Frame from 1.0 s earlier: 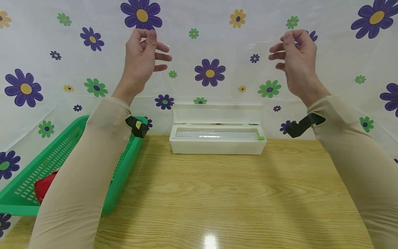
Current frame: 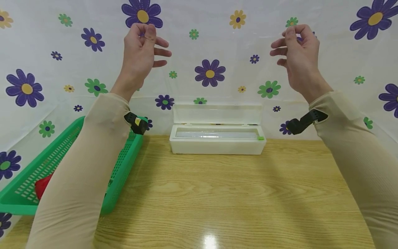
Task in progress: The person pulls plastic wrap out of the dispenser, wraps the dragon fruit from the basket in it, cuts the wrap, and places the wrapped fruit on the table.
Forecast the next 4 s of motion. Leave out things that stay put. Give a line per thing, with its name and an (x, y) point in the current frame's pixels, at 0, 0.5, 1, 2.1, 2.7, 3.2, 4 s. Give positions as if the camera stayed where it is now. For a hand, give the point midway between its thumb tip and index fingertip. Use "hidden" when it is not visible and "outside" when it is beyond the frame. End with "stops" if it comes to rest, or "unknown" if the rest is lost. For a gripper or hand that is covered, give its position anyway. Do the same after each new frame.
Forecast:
clear plastic wrap sheet: (218, 82) (219, 80) (221, 84) (223, 101) (224, 103) (225, 112) (225, 126)
left hand: (153, 37) (152, 35) (150, 41) (144, 66) (144, 69) (143, 87) (150, 112)
right hand: (274, 37) (276, 34) (283, 40) (295, 66) (300, 69) (304, 88) (300, 114)

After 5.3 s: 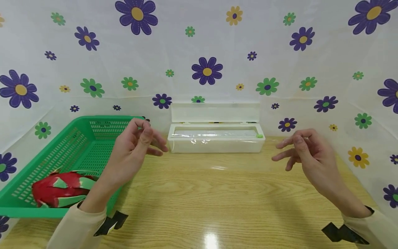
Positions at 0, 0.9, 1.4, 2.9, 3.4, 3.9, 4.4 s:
clear plastic wrap sheet: (221, 140) (220, 148) (219, 145) (219, 165) (219, 168) (219, 174) (219, 178)
left hand: (151, 132) (165, 144) (164, 136) (168, 167) (165, 174) (165, 182) (169, 197)
right hand: (280, 140) (270, 147) (266, 141) (261, 171) (264, 180) (261, 192) (260, 201)

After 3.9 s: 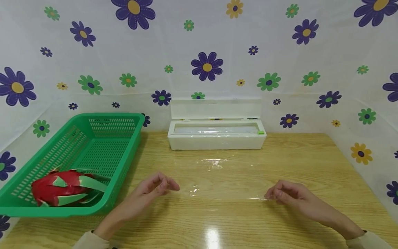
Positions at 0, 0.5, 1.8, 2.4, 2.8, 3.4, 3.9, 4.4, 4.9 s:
clear plastic wrap sheet: (220, 172) (220, 176) (219, 182) stops
left hand: (165, 180) (169, 195) (170, 216) (169, 214) (169, 211) (166, 209) (168, 208) (169, 205) (166, 203)
right hand: (262, 190) (261, 199) (257, 212) (259, 213) (258, 215) (263, 217) (264, 212) (261, 208) (262, 212)

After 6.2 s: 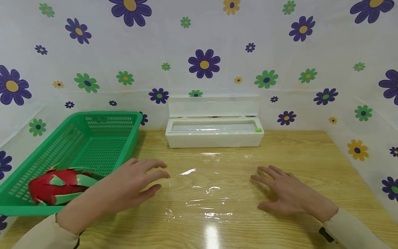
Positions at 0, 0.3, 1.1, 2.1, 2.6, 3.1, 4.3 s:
red dragon fruit with green leaves: (60, 187) (60, 187) (60, 187) (60, 187) (72, 182) (76, 176) (82, 177)
left hand: (161, 180) (152, 172) (130, 167) (93, 183) (91, 180) (88, 172) (96, 172)

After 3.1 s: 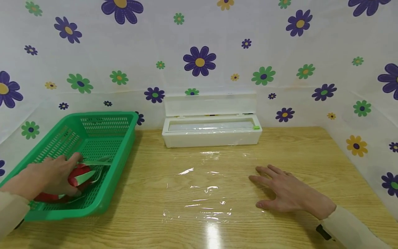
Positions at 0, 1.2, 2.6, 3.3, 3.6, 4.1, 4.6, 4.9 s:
red dragon fruit with green leaves: (63, 183) (70, 183) (68, 161) (59, 162) (62, 163) (73, 160) (84, 154) (91, 149)
left hand: (84, 174) (92, 174) (90, 161) (86, 160) (94, 163) (102, 165) (112, 160) (116, 156)

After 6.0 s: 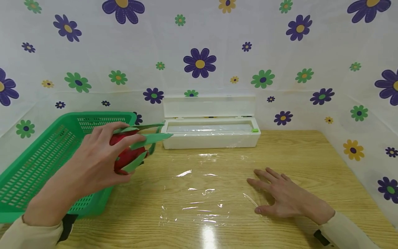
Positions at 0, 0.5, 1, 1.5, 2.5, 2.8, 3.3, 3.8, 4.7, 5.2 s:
red dragon fruit with green leaves: (122, 152) (133, 154) (141, 156) (151, 159) (185, 163) (195, 165) (204, 162) (208, 161) (211, 162) (212, 163)
left hand: (137, 156) (146, 157) (151, 160) (160, 162) (191, 165) (201, 168) (209, 165) (213, 163) stops

